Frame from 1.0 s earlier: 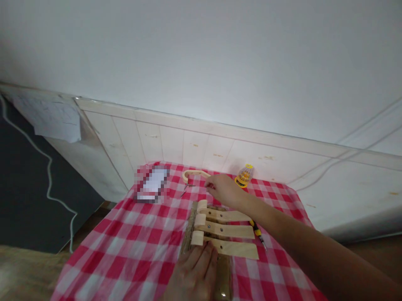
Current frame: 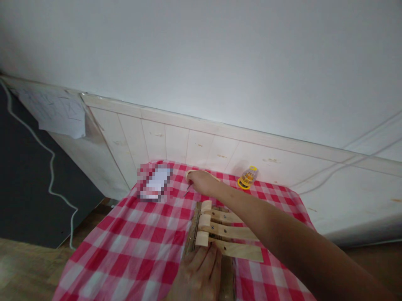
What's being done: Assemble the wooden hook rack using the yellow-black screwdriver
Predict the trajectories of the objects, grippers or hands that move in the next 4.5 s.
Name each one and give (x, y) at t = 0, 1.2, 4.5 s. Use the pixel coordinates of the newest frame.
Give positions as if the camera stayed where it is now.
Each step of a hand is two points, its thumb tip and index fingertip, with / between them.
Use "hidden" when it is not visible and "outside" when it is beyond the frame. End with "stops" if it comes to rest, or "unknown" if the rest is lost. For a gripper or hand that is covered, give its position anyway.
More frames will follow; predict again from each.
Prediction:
left hand: (217, 270)/(222, 253) (214, 272)/(221, 255) (220, 280)/(221, 259)

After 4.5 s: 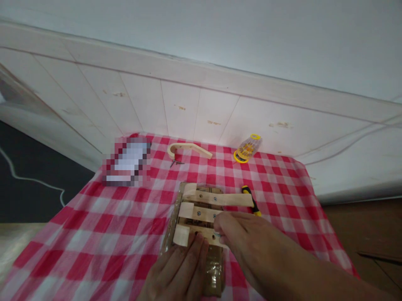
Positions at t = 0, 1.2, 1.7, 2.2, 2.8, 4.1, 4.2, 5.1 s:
yellow-black screwdriver: (253, 205) (253, 205) (253, 205) (253, 205) (253, 205) (254, 233) (249, 233) (236, 239)
small metal screw: (218, 233) (213, 237) (213, 236) (212, 236) (215, 236) (215, 236) (215, 236) (212, 240)
left hand: (205, 279)/(208, 251) (196, 267)/(207, 252) (197, 269)/(206, 253) (197, 270)/(207, 252) (199, 271)/(207, 249) (200, 253)/(216, 243) (201, 254)/(217, 241) (203, 255)/(213, 238)
right hand: (209, 245)/(205, 236) (215, 236)/(206, 248) (216, 230)/(208, 247) (206, 235)/(200, 240) (293, 227)/(285, 223) (257, 233)/(279, 208) (251, 237)/(280, 214) (240, 236)/(257, 216)

